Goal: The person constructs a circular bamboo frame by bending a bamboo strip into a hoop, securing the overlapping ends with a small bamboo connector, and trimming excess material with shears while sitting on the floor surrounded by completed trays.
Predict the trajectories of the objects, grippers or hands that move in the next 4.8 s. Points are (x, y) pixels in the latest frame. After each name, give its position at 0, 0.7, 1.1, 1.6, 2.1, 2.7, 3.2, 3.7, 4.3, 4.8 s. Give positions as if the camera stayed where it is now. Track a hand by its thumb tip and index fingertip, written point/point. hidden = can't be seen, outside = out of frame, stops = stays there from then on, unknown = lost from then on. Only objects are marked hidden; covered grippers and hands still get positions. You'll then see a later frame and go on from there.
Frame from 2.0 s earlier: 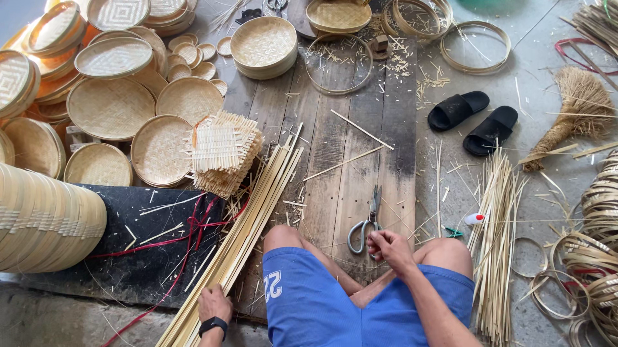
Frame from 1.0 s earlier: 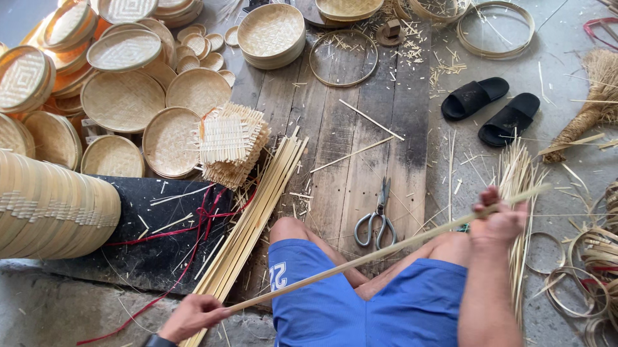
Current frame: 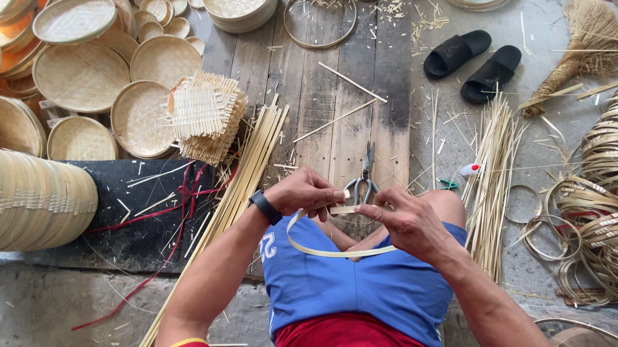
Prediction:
flat bamboo hoop strip: (333, 241) (334, 231) (353, 222) (309, 183) (306, 188) (312, 189) (317, 188) (382, 158) (377, 167) (379, 179)
thin bamboo binding strip: hidden hidden hidden hidden hidden (491, 247) (520, 252) (371, 196) (361, 200) (365, 202)
left hand: (341, 193)/(340, 203) (353, 208)/(346, 215) (348, 210)/(347, 221) (266, 186)/(272, 192) (262, 192)/(269, 200) (270, 199)/(276, 202) (281, 201)/(287, 203) (353, 194)/(359, 198) (351, 196)/(356, 200) (357, 202)/(359, 201)
right hand: (388, 217)/(357, 208) (385, 212)/(363, 205) (395, 220)/(386, 202) (453, 229)/(454, 234) (455, 231)/(457, 234) (476, 255)/(478, 258) (518, 253)/(521, 252) (382, 208)/(384, 199) (369, 207)/(372, 205) (370, 196)/(375, 188)

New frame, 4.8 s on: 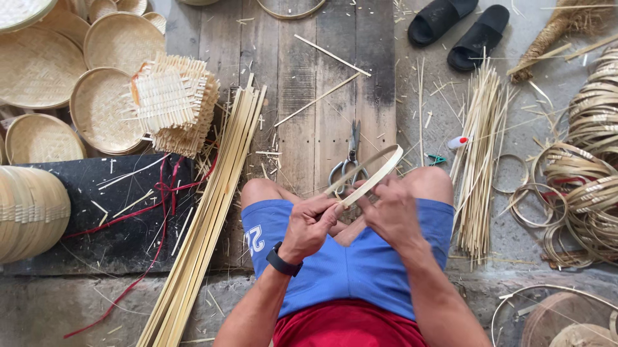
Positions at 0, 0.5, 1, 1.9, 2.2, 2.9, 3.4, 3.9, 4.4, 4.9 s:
flat bamboo hoop strip: (363, 177) (354, 165) (396, 197) (380, 167) (404, 198) (346, 170) (316, 172) (317, 179) (341, 214) (316, 201)
thin bamboo binding strip: (350, 204) (341, 196) (337, 159) (358, 195) (363, 217) (333, 198) (325, 197) (289, 193) (292, 216) (299, 210)
left hand: (340, 207)/(343, 205) (328, 195)/(336, 201) (351, 232)/(356, 237) (340, 211)/(349, 211) (360, 231)/(368, 227) (311, 192)/(319, 200) (318, 199)/(324, 192) (287, 197)/(281, 185) (294, 212)/(296, 213) (291, 194)/(294, 199)
right hand: (355, 196)/(360, 187) (359, 201)/(357, 202) (320, 173)/(315, 180) (387, 160)/(375, 163) (345, 163)/(329, 173) (360, 183)/(354, 194) (332, 206)/(331, 201) (292, 195)/(282, 196) (300, 209)/(294, 202) (305, 206)/(306, 195)

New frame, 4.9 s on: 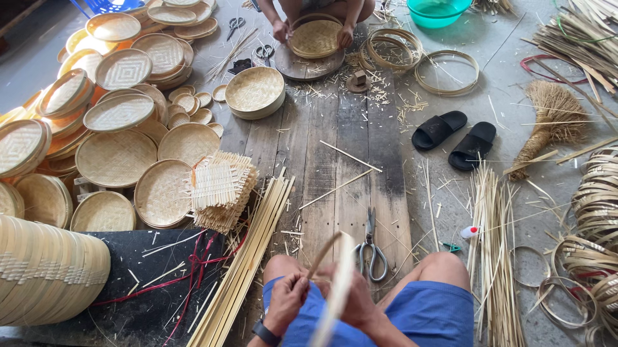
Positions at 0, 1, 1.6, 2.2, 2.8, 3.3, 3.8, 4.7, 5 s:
flat bamboo hoop strip: (331, 284) (312, 291) (333, 238) (369, 272) (306, 226) (297, 231) (309, 220) (273, 237) (293, 247)
metal shears: (370, 247) (370, 247) (370, 247) (370, 247) (370, 247) (351, 258) (336, 267) (353, 254) (335, 250)
thin bamboo binding strip: (315, 292) (330, 277) (363, 246) (342, 280) (324, 233) (300, 207) (330, 219) (352, 216) (352, 216)
left hand: (307, 278)/(310, 284) (312, 272)/(315, 284) (306, 243)/(305, 237) (332, 257)/(334, 251) (286, 229)/(296, 233) (271, 234)/(273, 230) (298, 240)/(301, 236) (262, 241)/(265, 238) (240, 247)/(246, 242)
right hand: (321, 285)/(322, 274) (328, 279)/(329, 275) (411, 260)/(401, 257) (346, 298)/(362, 317) (359, 263)/(376, 257) (354, 285)/(363, 278) (345, 300)/(367, 296) (351, 283)/(375, 283) (348, 275)/(357, 258)

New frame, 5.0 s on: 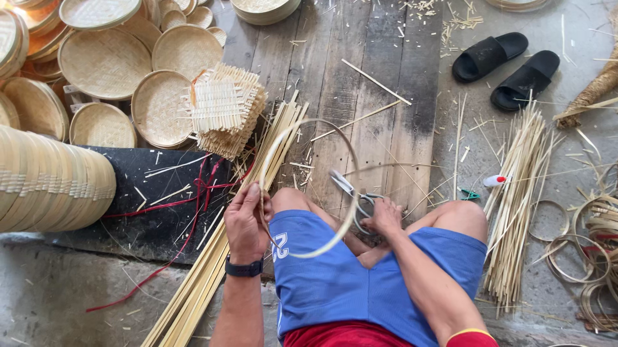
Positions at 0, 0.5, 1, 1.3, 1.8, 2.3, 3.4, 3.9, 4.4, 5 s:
flat bamboo hoop strip: (309, 188) (383, 263) (376, 270) (372, 269) (365, 252) (357, 118) (358, 26) stops
flat bamboo hoop strip: hidden hidden hidden hidden hidden (245, 223) (243, 198) (343, 228) (402, 247) (324, 237)
metal shears: (355, 200) (364, 209) stops
left hand: (252, 188)/(260, 183) (347, 203)/(355, 208) (337, 183)/(332, 223) (325, 182)/(324, 222) (312, 196)/(309, 217) (254, 223)/(244, 219) (208, 244)/(201, 243) (254, 255)/(255, 256) (199, 245)/(197, 246) (275, 186)/(291, 180)
right hand: (362, 218)/(374, 201) (364, 226)/(376, 192) (344, 216)/(356, 215) (336, 215)/(345, 210) (376, 189)/(386, 193) (396, 164)/(392, 162) (373, 210)/(366, 215) (476, 174)/(468, 167) outside (370, 202)/(359, 192)

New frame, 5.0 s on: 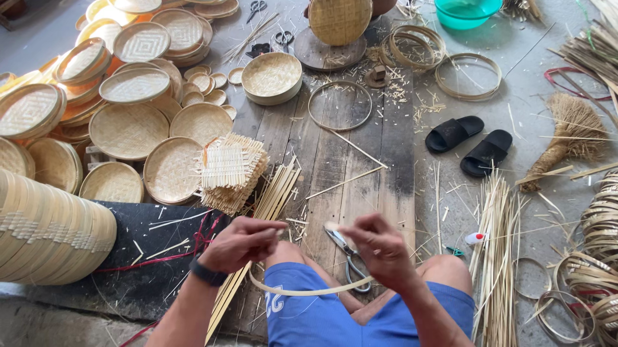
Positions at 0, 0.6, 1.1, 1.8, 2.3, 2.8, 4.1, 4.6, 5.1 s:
flat bamboo hoop strip: (314, 278) (298, 275) (299, 273) (325, 257) (293, 208) (289, 199) (312, 212) (321, 227) (314, 229)
thin bamboo binding strip: (371, 225) (371, 225) (371, 225) (371, 225) (376, 222) hidden (321, 250) (317, 249) (316, 249)
left hand: (270, 233)/(284, 228) (318, 251)/(310, 262) (317, 258)/(312, 264) (287, 261)/(297, 273) (235, 224)/(244, 225) (242, 219)/(251, 219) (297, 244)/(307, 246) (310, 256)/(317, 263) (318, 253)/(323, 257)
right hand: (353, 243)/(342, 233) (336, 263)/(313, 255) (334, 264)/(324, 254) (356, 235)/(365, 234) (348, 223)/(352, 215) (356, 244)/(357, 231) (339, 254)/(340, 257) (307, 227)/(312, 228) (312, 237)/(313, 227)

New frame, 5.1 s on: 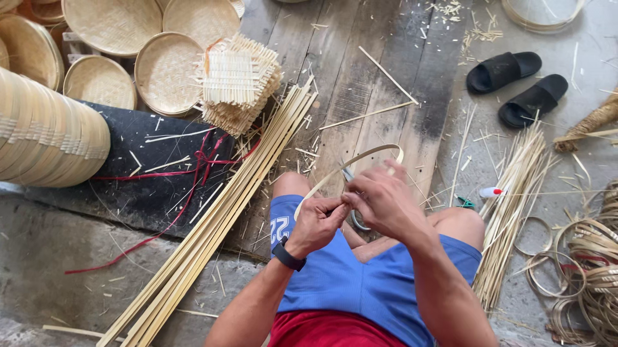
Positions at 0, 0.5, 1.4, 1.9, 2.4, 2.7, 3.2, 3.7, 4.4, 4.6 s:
flat bamboo hoop strip: (350, 181) (384, 191) (392, 166) (352, 167) (418, 186) (429, 202) (368, 185) (366, 180) (371, 218) (331, 208)
thin bamboo binding strip: (346, 200) (369, 215) (375, 201) (372, 206) (388, 207) (393, 223) (350, 196) (318, 199) hidden hidden
left hand: (349, 207)/(352, 211) (361, 224)/(365, 232) (360, 199)/(367, 203) (363, 207)/(369, 201) (371, 215)/(375, 224) (386, 232)/(391, 232) (344, 197)/(347, 182) (311, 207)/(311, 196) (326, 199)/(327, 206) (330, 200)/(335, 205)
right hand: (348, 193)/(352, 181) (374, 173)/(382, 181) (383, 206)/(379, 204) (374, 215)/(374, 205) (386, 202)/(387, 204) (373, 200)/(366, 197) (356, 209)/(353, 203) (308, 201)/(301, 202) (339, 209)/(341, 202) (355, 207)/(345, 202)

